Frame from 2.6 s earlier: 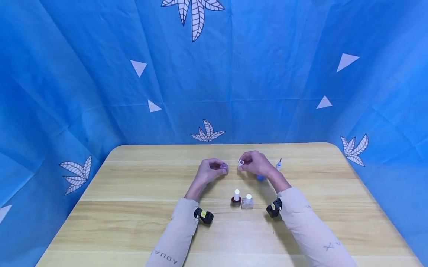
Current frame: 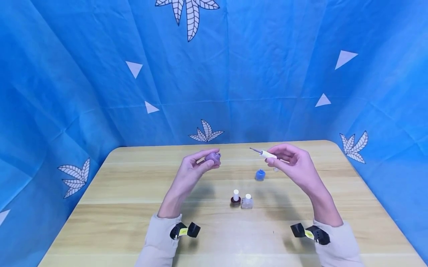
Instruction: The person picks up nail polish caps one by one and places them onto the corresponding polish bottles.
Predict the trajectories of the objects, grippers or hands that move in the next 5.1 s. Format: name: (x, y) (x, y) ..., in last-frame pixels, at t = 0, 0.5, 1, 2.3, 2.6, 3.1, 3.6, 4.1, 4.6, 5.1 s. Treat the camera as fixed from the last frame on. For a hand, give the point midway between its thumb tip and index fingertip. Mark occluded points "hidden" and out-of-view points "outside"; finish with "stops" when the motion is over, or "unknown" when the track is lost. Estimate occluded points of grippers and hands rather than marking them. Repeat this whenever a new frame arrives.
purple nail polish bottle: (214, 157) (217, 159) (221, 161) (227, 164) (228, 165) (230, 167) (232, 169) stops
white cap with purple brush: (267, 154) (268, 153) (267, 157) (259, 162) (258, 163) (254, 165) (253, 167) stops
left hand: (214, 156) (214, 158) (217, 160) (224, 164) (226, 165) (228, 167) stops
right hand: (267, 157) (269, 155) (269, 159) (263, 164) (261, 166) (257, 168) (255, 169) stops

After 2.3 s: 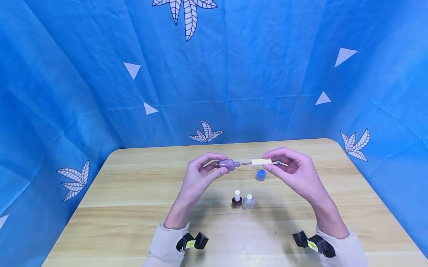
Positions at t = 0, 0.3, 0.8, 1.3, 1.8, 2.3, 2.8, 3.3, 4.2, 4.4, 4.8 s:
white cap with purple brush: (260, 162) (259, 163) (255, 165) (254, 167) (252, 168) (251, 167) (251, 168) (250, 163) (249, 167) stops
right hand: (264, 164) (262, 166) (258, 168) (256, 169) (254, 171) (253, 169) (254, 168) (255, 164) (253, 169) stops

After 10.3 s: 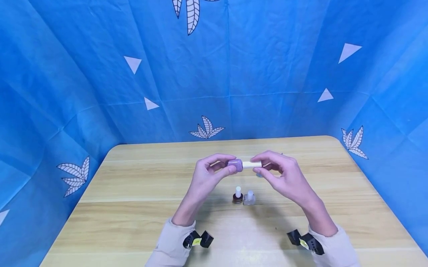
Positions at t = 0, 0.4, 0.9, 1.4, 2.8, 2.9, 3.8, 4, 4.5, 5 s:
purple nail polish bottle: (235, 165) (236, 166) (238, 166) (238, 167) (224, 183) (223, 185) (225, 197) stops
white cap with purple brush: (252, 164) (253, 165) (254, 164) (254, 166) (232, 177) (231, 178) (226, 189) stops
left hand: (233, 164) (234, 165) (236, 166) (236, 166) (221, 185) (221, 186) (219, 199) stops
right hand: (251, 167) (252, 167) (253, 167) (253, 168) (233, 176) (232, 178) (224, 190) stops

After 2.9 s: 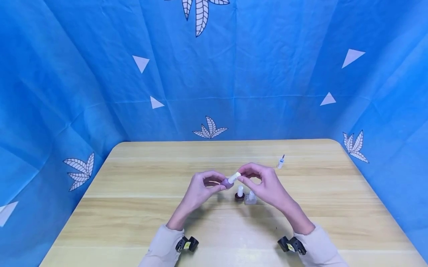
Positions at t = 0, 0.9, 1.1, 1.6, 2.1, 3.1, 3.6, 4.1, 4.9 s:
purple nail polish bottle: (227, 183) (228, 196) stops
white cap with purple brush: (234, 177) (230, 188) stops
left hand: (224, 185) (222, 198) (222, 198) (223, 198) (222, 199) (232, 171) (253, 164) (263, 162) (265, 166)
right hand: (235, 177) (227, 188) (227, 189) (227, 191) (227, 190) (267, 163) (287, 155) (294, 151) (283, 160)

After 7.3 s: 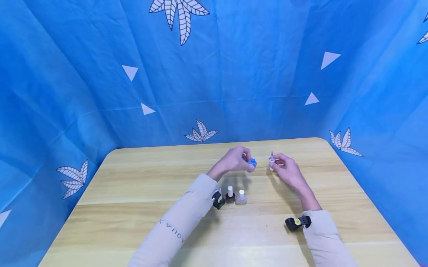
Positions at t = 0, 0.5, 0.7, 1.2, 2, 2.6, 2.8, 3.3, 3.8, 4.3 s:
blue nail polish bottle: (252, 163) (244, 156) (240, 153) (230, 153) (214, 155) (214, 156) (212, 156) (210, 158) (213, 159) (216, 162)
white cap with blue brush: (272, 162) (273, 158) (274, 157) (273, 154) (266, 153) (268, 150) (265, 148) (262, 150) (258, 151) (252, 155)
left hand: (249, 167) (242, 160) (239, 157) (228, 155) (213, 155) (212, 156) (212, 157) (209, 159) (212, 160) (213, 163)
right hand: (268, 160) (269, 158) (270, 157) (270, 155) (264, 156) (266, 152) (266, 150) (262, 152) (260, 154) (255, 158)

